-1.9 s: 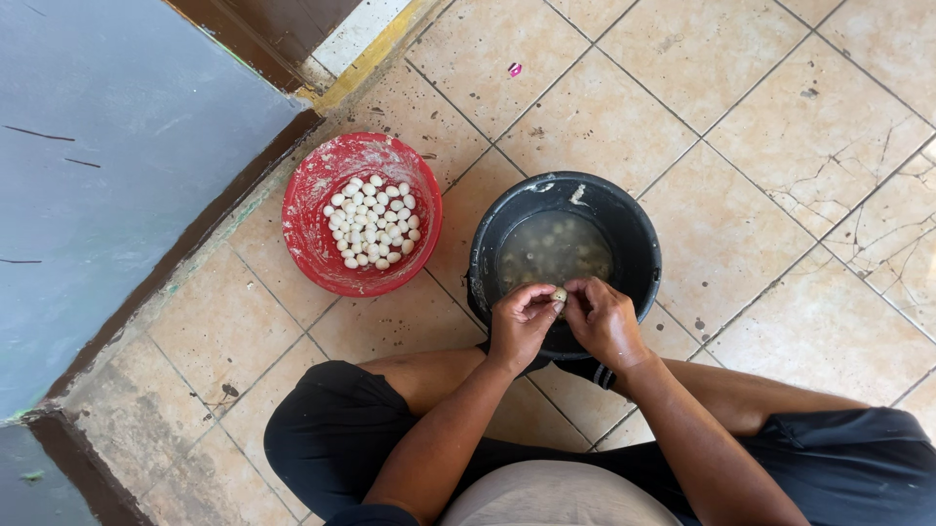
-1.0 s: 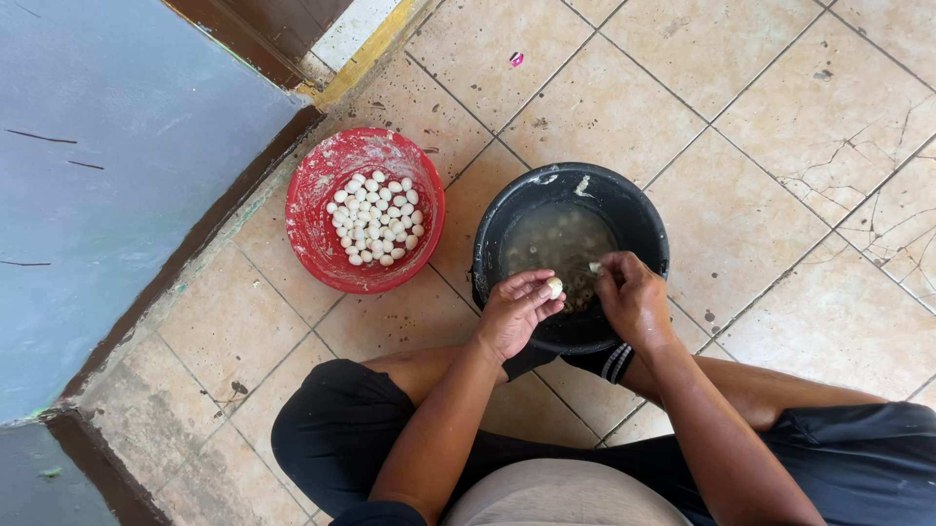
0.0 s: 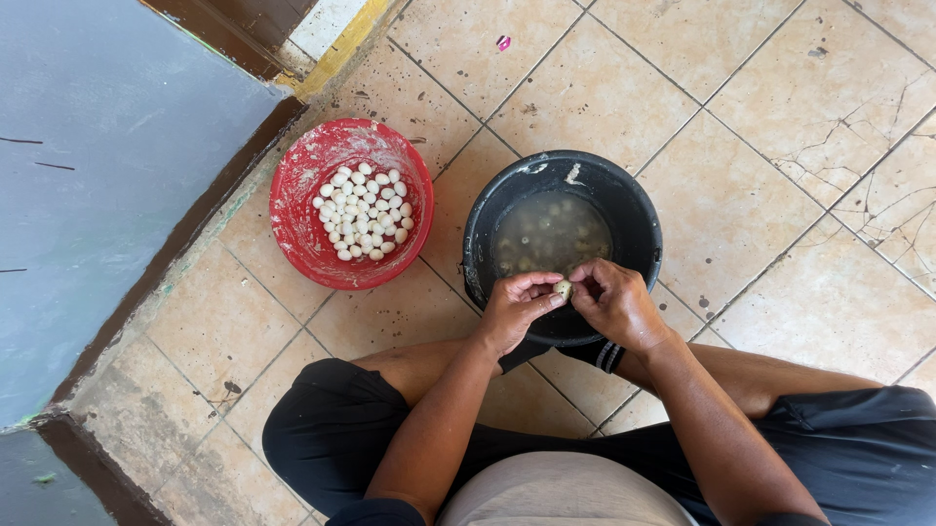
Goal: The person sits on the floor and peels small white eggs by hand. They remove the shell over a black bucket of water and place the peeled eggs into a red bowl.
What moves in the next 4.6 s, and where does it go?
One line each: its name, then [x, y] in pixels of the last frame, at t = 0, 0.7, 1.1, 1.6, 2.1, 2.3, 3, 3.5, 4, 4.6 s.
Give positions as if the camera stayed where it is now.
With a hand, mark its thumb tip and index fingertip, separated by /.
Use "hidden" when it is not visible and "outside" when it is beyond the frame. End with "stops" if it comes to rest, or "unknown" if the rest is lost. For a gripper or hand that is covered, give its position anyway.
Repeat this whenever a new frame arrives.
left hand: [559, 299]/[562, 279] [552, 288]/[561, 276] [554, 291]/[554, 277] [560, 295]/[555, 282] [554, 290]/[558, 275] [545, 283]/[554, 271] [553, 289]/[557, 278] [553, 289]/[558, 279] [542, 281]/[552, 274] [548, 289]/[552, 279]
right hand: [574, 286]/[576, 280] [593, 267]/[594, 263] [567, 286]/[567, 277] [569, 287]/[568, 278] [577, 285]/[579, 278] [581, 283]/[582, 278] [572, 288]/[573, 280] stops

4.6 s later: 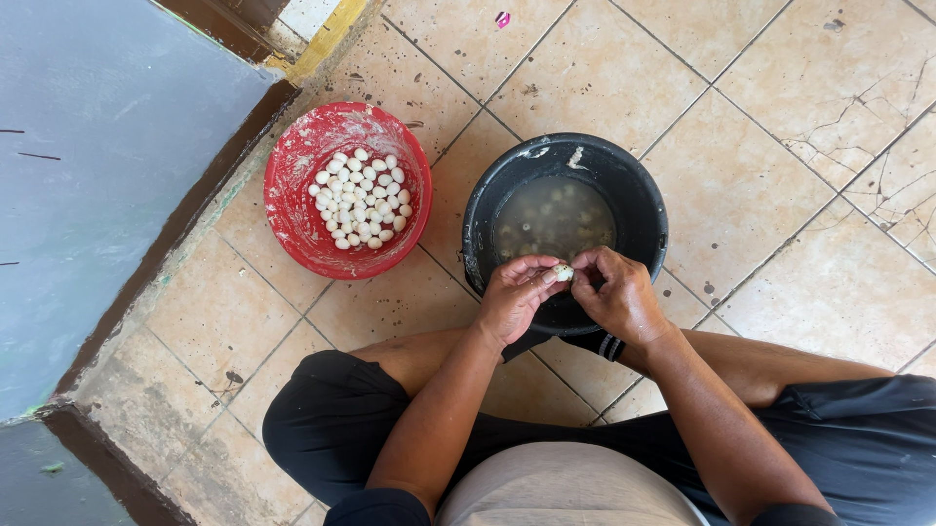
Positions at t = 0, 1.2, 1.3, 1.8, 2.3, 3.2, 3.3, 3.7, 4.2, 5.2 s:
small quail egg: [563, 272] [556, 269] [557, 270] [562, 276] [566, 266] [558, 277] [561, 277] [562, 275] [567, 272] [537, 258]
left hand: [550, 275]/[554, 264] [564, 283]/[562, 254] [565, 283]/[563, 255] [567, 282]/[566, 260] [570, 284]/[566, 249] [569, 285]/[567, 261] [570, 285]/[567, 261] [567, 284]/[566, 255] [569, 284]/[565, 265] [533, 256]/[544, 247]
right hand: [576, 274]/[580, 264] [571, 276]/[570, 263] [571, 276]/[569, 264] [573, 275]/[574, 263] [582, 266]/[584, 262] [570, 278]/[568, 267] [571, 277]/[569, 266] [574, 274]/[571, 264] [577, 273]/[578, 265] [598, 252]/[593, 246]

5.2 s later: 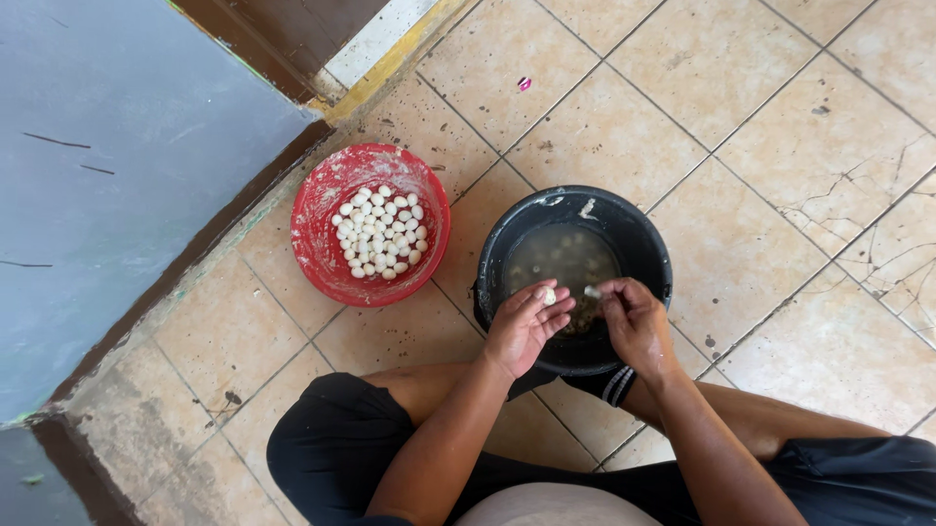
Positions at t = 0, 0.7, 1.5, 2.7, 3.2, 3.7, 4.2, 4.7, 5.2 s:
small quail egg: [546, 295] [562, 304] [514, 275] hidden hidden hidden hidden hidden hidden
left hand: [542, 294]/[552, 286] [563, 303]/[567, 296] [503, 270]/[514, 262] [588, 308]/[591, 285] [582, 299]/[582, 285] [573, 314]/[579, 297] [577, 316]/[582, 297] [583, 324]/[585, 305] [578, 319]/[589, 306]
right hand: [603, 293]/[599, 287] [576, 309]/[577, 300] [616, 285]/[609, 280] [594, 289]/[588, 291] [595, 296]/[594, 290] [595, 307]/[597, 304] [622, 291]/[623, 284] [598, 314]/[600, 308] [601, 312]/[599, 310]

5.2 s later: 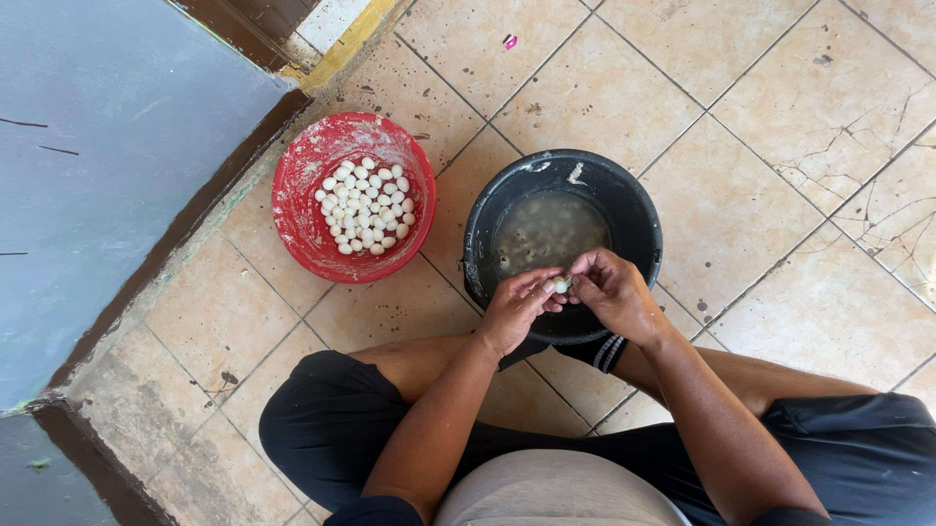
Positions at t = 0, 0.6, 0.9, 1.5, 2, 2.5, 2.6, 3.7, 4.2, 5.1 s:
right hand: [575, 277]/[573, 275] [564, 283]/[562, 273] [565, 281]/[568, 275] [564, 286]/[563, 272] [573, 275]/[573, 269] [570, 279]/[567, 269] [566, 281]/[566, 273] [602, 258]/[595, 252] [569, 281]/[569, 270] [571, 281]/[571, 273]

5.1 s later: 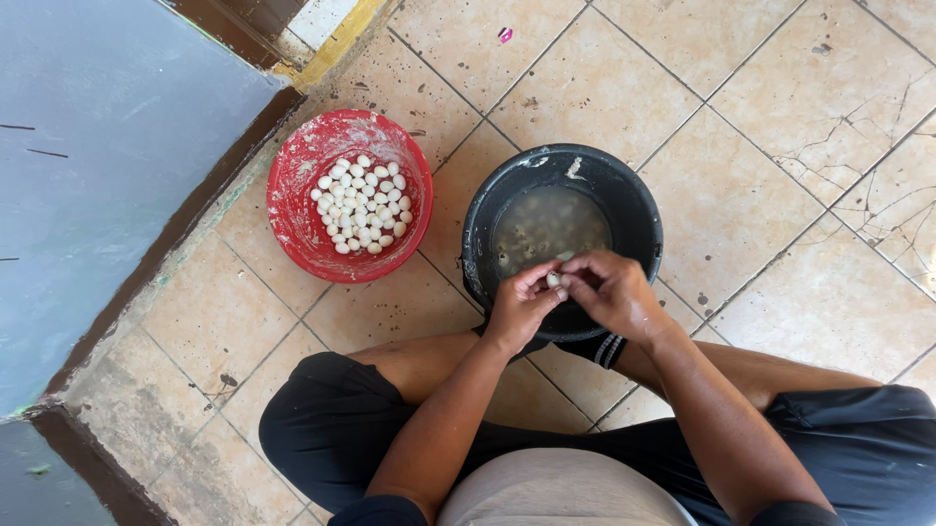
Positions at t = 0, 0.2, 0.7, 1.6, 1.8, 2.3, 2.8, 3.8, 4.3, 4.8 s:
small quail egg: [554, 279] [555, 284] [382, 219] hidden hidden hidden hidden hidden hidden hidden
small quail egg: hidden hidden hidden hidden hidden hidden hidden [604, 234] [568, 256] [565, 274]
left hand: [565, 292]/[565, 261] [565, 293]/[565, 265] [388, 213]/[373, 203] [529, 272]/[526, 250] [555, 275]/[559, 256] [516, 257]/[516, 242] [546, 245]/[538, 220] [565, 230]/[573, 209] [563, 261]/[562, 245] [568, 279]/[565, 263]
right hand: [569, 276]/[569, 268] [563, 279]/[562, 270] [597, 266]/[594, 258] [537, 274]/[533, 262] [565, 276]/[565, 269] [573, 244]/[564, 233] [542, 261]/[539, 251] [605, 246]/[606, 223] [576, 265]/[568, 262] [574, 276]/[579, 266]

